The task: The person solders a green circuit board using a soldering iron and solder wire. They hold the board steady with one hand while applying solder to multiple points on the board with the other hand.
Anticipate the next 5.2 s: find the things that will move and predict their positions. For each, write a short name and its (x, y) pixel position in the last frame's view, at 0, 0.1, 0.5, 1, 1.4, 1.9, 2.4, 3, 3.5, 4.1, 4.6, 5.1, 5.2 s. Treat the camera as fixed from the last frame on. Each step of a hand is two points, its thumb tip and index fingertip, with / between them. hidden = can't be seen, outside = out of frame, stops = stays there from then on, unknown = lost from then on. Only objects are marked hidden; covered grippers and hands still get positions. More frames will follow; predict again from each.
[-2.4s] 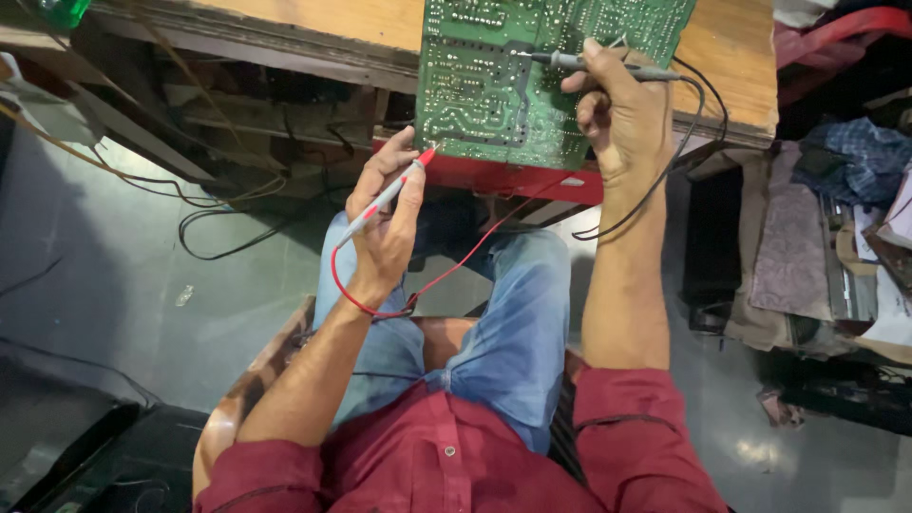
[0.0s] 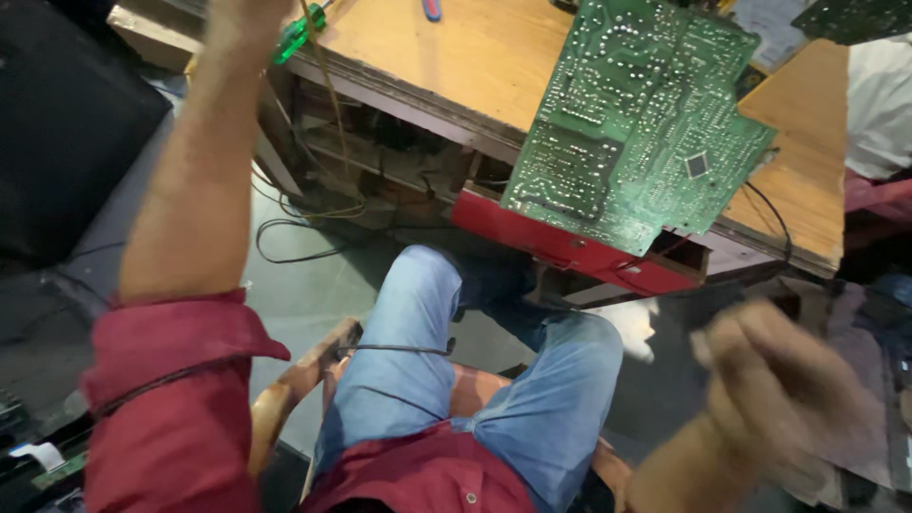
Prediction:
yellow soldering iron: hidden hidden hidden hidden (459, 116) (490, 184) (683, 237) (605, 233) (599, 233) (617, 224) (638, 258) (623, 277) (628, 275)
small red and white solder wire spool: hidden hidden hidden hidden (406, 245) (431, 288) (526, 276) (515, 229) (513, 236) (514, 225) (473, 167) (485, 175) (488, 176)
right hand: (759, 323)/(768, 317) (761, 400)/(777, 403) (627, 458)/(645, 464) (596, 475)/(627, 477) (580, 481)/(617, 480) (675, 453)/(747, 472) (613, 246)/(643, 241) (562, 248)/(578, 236) (560, 241)/(571, 240) (580, 234)/(589, 231) (620, 285)/(666, 249) (625, 283)/(642, 269) (632, 282)/(645, 267)

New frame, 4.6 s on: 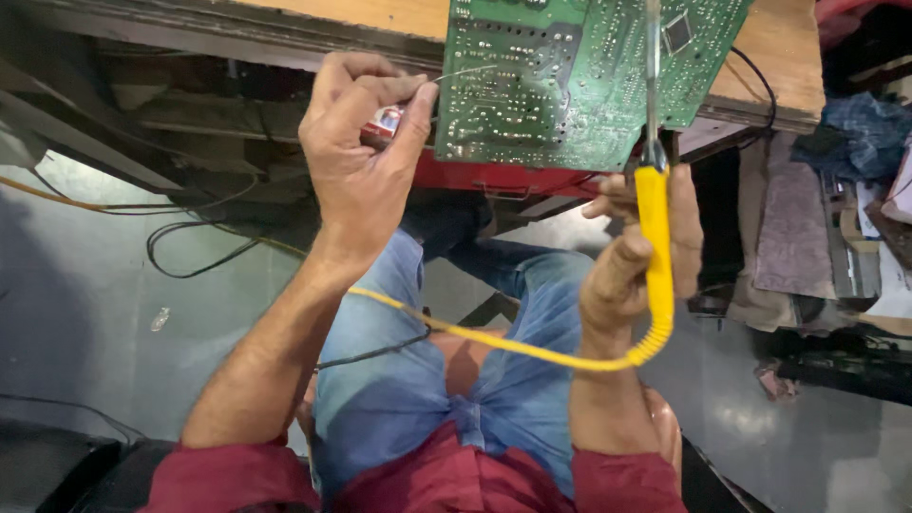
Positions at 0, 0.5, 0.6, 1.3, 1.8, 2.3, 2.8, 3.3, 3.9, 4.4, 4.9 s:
yellow soldering iron: (651, 197) (624, 218) (627, 212) (644, 204) (621, 209) (609, 202) (596, 207) (587, 209) stops
small red and white solder wire spool: (383, 124) (405, 130) (409, 129) (405, 126) (408, 116) (410, 114) (408, 116) (405, 118) (407, 115) (413, 114) (415, 116)
left hand: (431, 95)/(423, 84) (446, 98)/(438, 91) (447, 98)/(439, 95) (444, 96)/(438, 94) (446, 88)/(440, 85) (446, 88)/(442, 84) (444, 88)/(439, 87) (443, 88)/(437, 86) (446, 87)/(441, 86) (451, 84)/(442, 83) (453, 87)/(445, 86)
right hand: (639, 245)/(683, 172) (629, 227)/(645, 201) (637, 222)/(646, 196) (654, 213)/(660, 186) (618, 208)/(634, 195) (606, 201)/(622, 188) (591, 207)/(608, 194) (580, 212)/(593, 194) (579, 213)/(591, 195) stops

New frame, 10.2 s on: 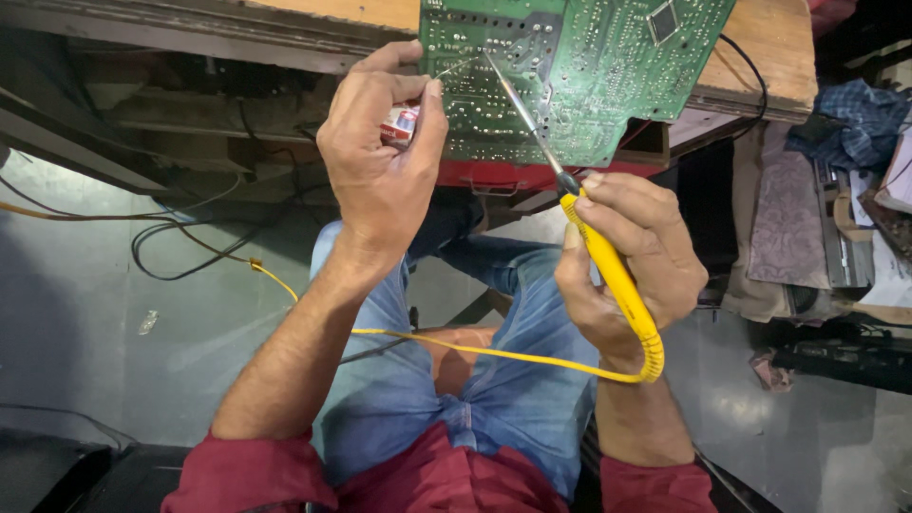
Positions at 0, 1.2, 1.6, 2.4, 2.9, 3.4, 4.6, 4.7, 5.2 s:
small red and white solder wire spool: (400, 124) (419, 119) (421, 121) (417, 117) (415, 117) (416, 115) (428, 119) stops
left hand: (436, 93)/(423, 93) (452, 88)/(441, 87) (452, 90)/(441, 89) (451, 85)/(440, 82) (449, 86)/(439, 83) (450, 85)/(439, 83) (459, 87)/(451, 84) stops

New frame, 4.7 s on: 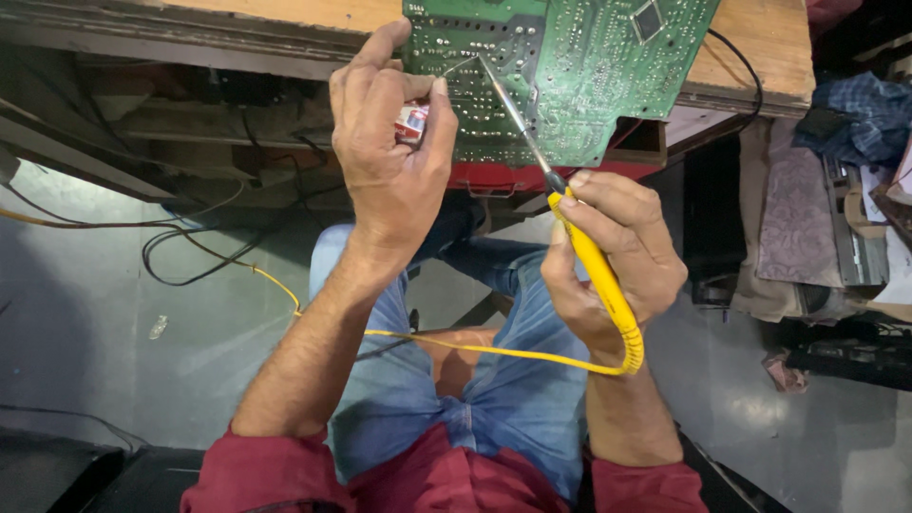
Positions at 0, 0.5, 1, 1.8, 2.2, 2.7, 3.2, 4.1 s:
yellow soldering iron: (564, 211) (564, 212) (566, 220) (593, 199) (601, 198) (597, 195) (575, 207) (591, 197)
right hand: (560, 216)/(564, 200) (560, 216)/(566, 202) (563, 225)/(571, 210) (593, 204)/(605, 188) (601, 205)/(614, 187) (599, 206)/(609, 186) (579, 221)/(588, 196) (592, 212)/(603, 187)

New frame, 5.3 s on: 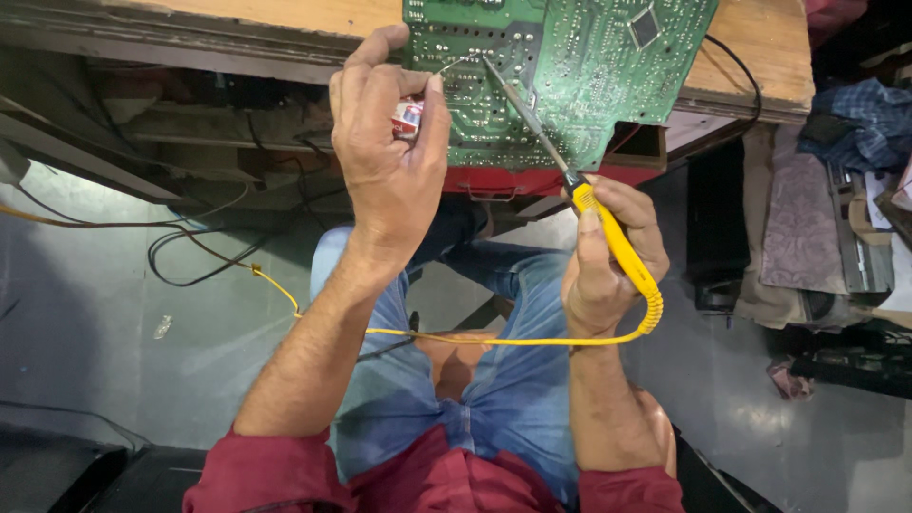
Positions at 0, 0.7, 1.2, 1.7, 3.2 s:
yellow soldering iron: (589, 204) (609, 209) (730, 235) (725, 234) (553, 223)
right hand: (590, 216)/(599, 194) (614, 222)/(622, 197) (746, 241)/(743, 219) (739, 252)/(738, 224) (550, 228)/(562, 211)

